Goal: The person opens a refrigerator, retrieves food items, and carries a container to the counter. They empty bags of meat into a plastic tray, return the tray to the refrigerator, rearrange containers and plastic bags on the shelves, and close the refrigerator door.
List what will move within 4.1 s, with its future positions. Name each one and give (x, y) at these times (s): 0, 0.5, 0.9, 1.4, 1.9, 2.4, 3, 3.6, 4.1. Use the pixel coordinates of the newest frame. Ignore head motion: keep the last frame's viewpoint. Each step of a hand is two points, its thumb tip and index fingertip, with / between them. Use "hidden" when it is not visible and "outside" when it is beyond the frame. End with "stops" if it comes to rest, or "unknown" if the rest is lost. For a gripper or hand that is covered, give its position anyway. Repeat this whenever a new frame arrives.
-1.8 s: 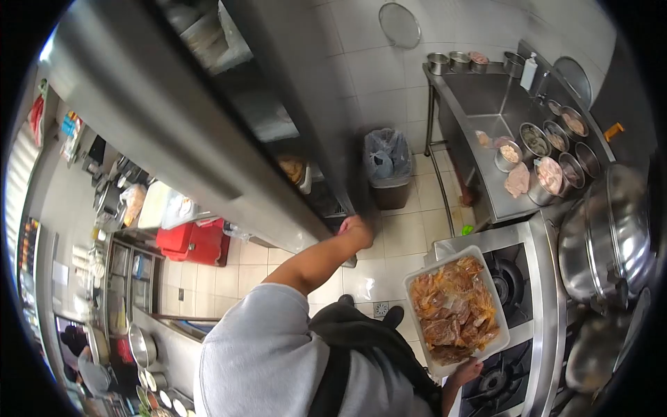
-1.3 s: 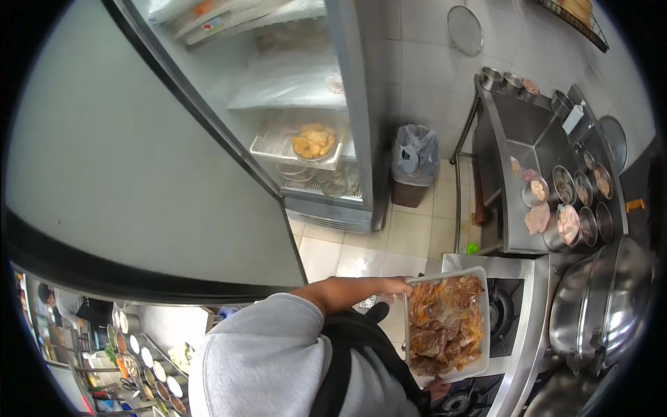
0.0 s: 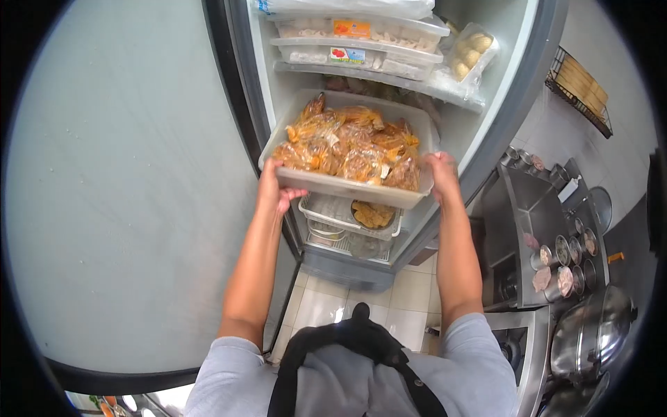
plastic tray of bagged meat: (349, 148) (358, 134) (360, 136) (356, 157) stops
white plastic basket of food: (351, 215) (351, 215) (351, 215) (353, 207) (350, 229) (349, 226) (364, 122) (367, 115) (363, 129)
left hand: (279, 159)/(290, 160) (315, 132)/(297, 142) (301, 131)/(299, 140) (314, 209)/(313, 208) (300, 248)/(304, 240) (264, 258)/(269, 238) (290, 119)/(292, 121) (307, 95)/(301, 102) outside
right hand: (427, 156)/(427, 158) (423, 132)/(424, 139) (425, 139)/(429, 131) (395, 221)/(402, 219) (397, 265)/(401, 258) (446, 293)/(453, 274) (443, 149)/(444, 142) (427, 121)/(426, 122) (341, 267)/(344, 267)

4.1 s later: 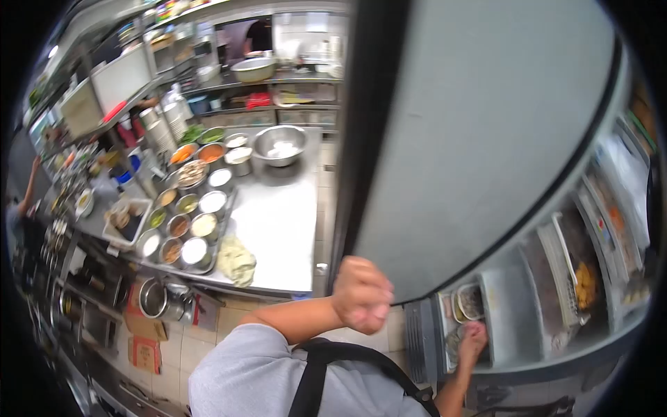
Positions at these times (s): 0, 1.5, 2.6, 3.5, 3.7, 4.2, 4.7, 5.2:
refrigerator door: (479, 146) (535, 301) (529, 308) (457, 195) (456, 174) (488, 117) stops
clear lidded container of dumplings: hidden (460, 195) (385, 199) (229, 280) (249, 294) (382, 360) (532, 408) hidden
white plastic-bagged package: (628, 193) (628, 193) (628, 193) (628, 193) (628, 193) (628, 193) (628, 193) (632, 213)
left hand: (381, 303)/(390, 290) (447, 202)/(438, 212) (349, 208)/(362, 205) (163, 280)/(188, 273) (173, 280)/(202, 274) (301, 303)/(347, 312) (556, 315)/(553, 355) (626, 209)/(629, 189)
right hand: (472, 325)/(471, 327) (452, 389)/(451, 392) (419, 394)/(423, 397) (320, 310)/(329, 309) (343, 326)/(306, 311) (424, 415)/(417, 379) unknown

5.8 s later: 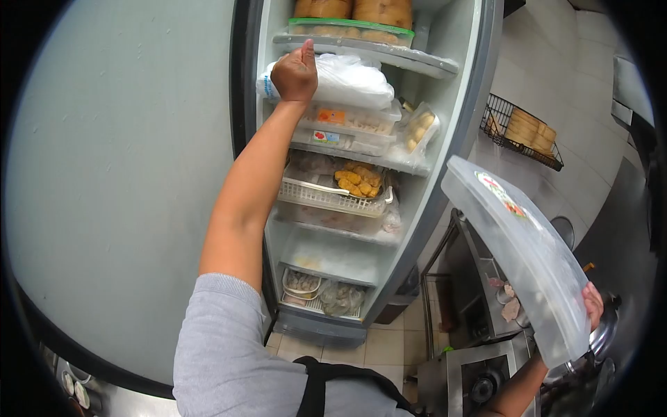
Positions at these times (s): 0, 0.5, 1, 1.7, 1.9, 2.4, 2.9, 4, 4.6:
refrigerator door: (125, 177) (125, 177) (125, 177) (125, 177) (125, 177) (125, 177) (125, 177) (125, 177) (128, 262)
clear lidded container of dumplings: (521, 255) (525, 185) (496, 89) (344, 52) (333, 56) (336, 64) (343, 60) hidden hidden
white plastic-bagged package: (333, 80) (326, 99) (329, 198) (312, 222) (310, 220) (306, 221) (328, 156) (363, 87) (370, 84)
left hand: (312, 44)/(306, 63) (283, 99)/(292, 106) (276, 196)/(294, 184) (272, 219)/(288, 215) (272, 219)/(290, 215) (272, 222)/(288, 220) (257, 153)/(284, 144) (385, 102)/(368, 79) unknown
right hand: (563, 299)/(590, 299) (557, 251)/(570, 243) (550, 159)/(590, 144) (360, 59)/(350, 42) (341, 56)/(335, 44) (323, 75)/(329, 61) (430, 137)/(432, 116) (462, 348)/(465, 340) (380, 413)/(379, 402)

